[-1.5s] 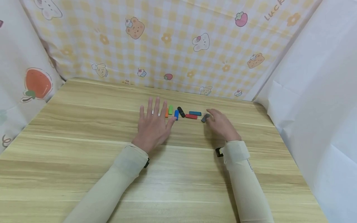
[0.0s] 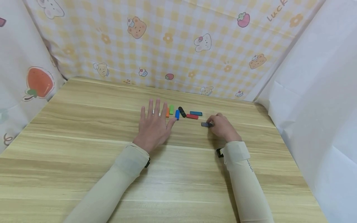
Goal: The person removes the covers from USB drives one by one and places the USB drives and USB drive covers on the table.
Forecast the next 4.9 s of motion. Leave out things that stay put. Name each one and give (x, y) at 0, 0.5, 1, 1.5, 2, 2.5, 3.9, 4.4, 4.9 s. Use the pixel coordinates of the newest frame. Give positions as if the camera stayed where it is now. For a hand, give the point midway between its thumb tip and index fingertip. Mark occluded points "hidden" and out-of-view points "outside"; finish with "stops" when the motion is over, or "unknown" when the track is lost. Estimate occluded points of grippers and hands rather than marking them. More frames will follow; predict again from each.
gray USB drive: (209, 125) (207, 127) (207, 124) (203, 113) (195, 112) (186, 117) stops
gray USB cap: (203, 125) (202, 126) (202, 122) (198, 111) (188, 110) (178, 117) stops
right hand: (209, 126) (206, 128) (206, 125) (202, 115) (192, 114) (184, 119) (181, 121) stops

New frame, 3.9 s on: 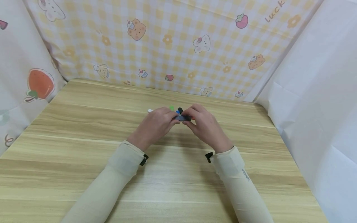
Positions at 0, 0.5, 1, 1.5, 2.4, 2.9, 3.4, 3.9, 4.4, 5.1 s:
gray USB drive: (185, 118) (185, 119) (184, 118) (184, 119) (185, 118) (185, 118) (185, 118) (200, 112) (205, 111) (205, 122)
gray USB cap: (177, 118) (177, 119) (176, 118) (176, 119) (176, 118) (176, 118) (176, 117) (164, 110) (167, 112) (171, 114)
left hand: (176, 121) (177, 121) (175, 120) (175, 121) (176, 120) (175, 120) (176, 120) (164, 113) (167, 114) (169, 116)
right hand: (181, 121) (181, 122) (180, 121) (180, 122) (181, 122) (181, 121) (181, 121) (197, 114) (203, 113) (205, 127)

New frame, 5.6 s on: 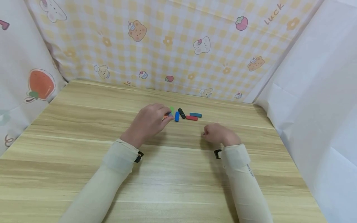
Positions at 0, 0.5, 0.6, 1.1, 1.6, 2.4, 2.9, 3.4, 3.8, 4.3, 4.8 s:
gray USB cap: (170, 115) (169, 115) (170, 115) (171, 116) (177, 123) (195, 133) hidden hidden hidden (201, 142) (201, 142)
left hand: (170, 117) (169, 117) (169, 117) (171, 118) (177, 125) (193, 137) (199, 142) (200, 142) (200, 142) (196, 140) (181, 119)
right hand: (204, 139) (205, 143) (205, 144) (203, 147) (204, 147) (205, 131) (208, 130) (207, 130) (208, 130) (208, 127) (204, 119)

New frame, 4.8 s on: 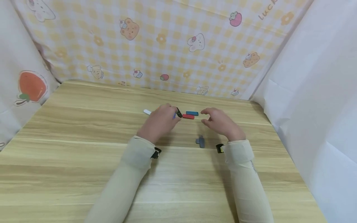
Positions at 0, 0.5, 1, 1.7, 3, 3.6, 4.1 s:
teal USB drive: (194, 113) (194, 113) (193, 113) (202, 119) (201, 124) (195, 118) (190, 117)
teal USB cap: (188, 113) (188, 113) (188, 113) (197, 118) (198, 123) (190, 115) (183, 116)
left hand: (177, 118) (167, 109) (161, 102) (162, 103) (164, 105) (174, 110) (181, 117)
right hand: (200, 117) (197, 114) (196, 117) (203, 120) (201, 126) (194, 120) (188, 120)

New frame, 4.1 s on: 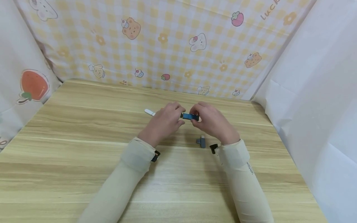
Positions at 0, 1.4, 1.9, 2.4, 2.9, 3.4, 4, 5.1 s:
teal USB drive: (191, 116) (190, 118) (194, 115) (193, 114) (192, 117) (190, 126) hidden (190, 144)
teal USB cap: (185, 116) (183, 116) (179, 115) (176, 112) (176, 113) (177, 113) (177, 114) (178, 116)
right hand: (189, 119) (186, 120) (191, 118) (191, 117) (192, 123) (188, 132) (188, 140) (189, 141)

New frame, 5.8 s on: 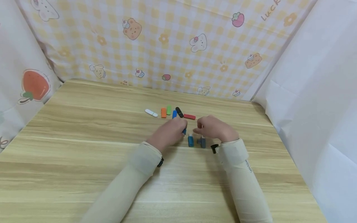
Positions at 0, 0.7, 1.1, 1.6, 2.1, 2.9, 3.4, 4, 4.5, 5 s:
teal USB cap: (185, 131) (187, 140) stops
red USB drive: (190, 116) (190, 116) (190, 116) (190, 116) (190, 116) (188, 117) (191, 123) (191, 126) (192, 126) (191, 122)
left hand: (183, 134) (184, 142) (185, 142) (185, 142) (182, 135) (169, 114) (163, 111) (165, 112) (166, 112) (170, 113)
right hand: (195, 134) (195, 133) (195, 134) (195, 131) (192, 123) (188, 124) (192, 128) (193, 130) (193, 129) (192, 124)

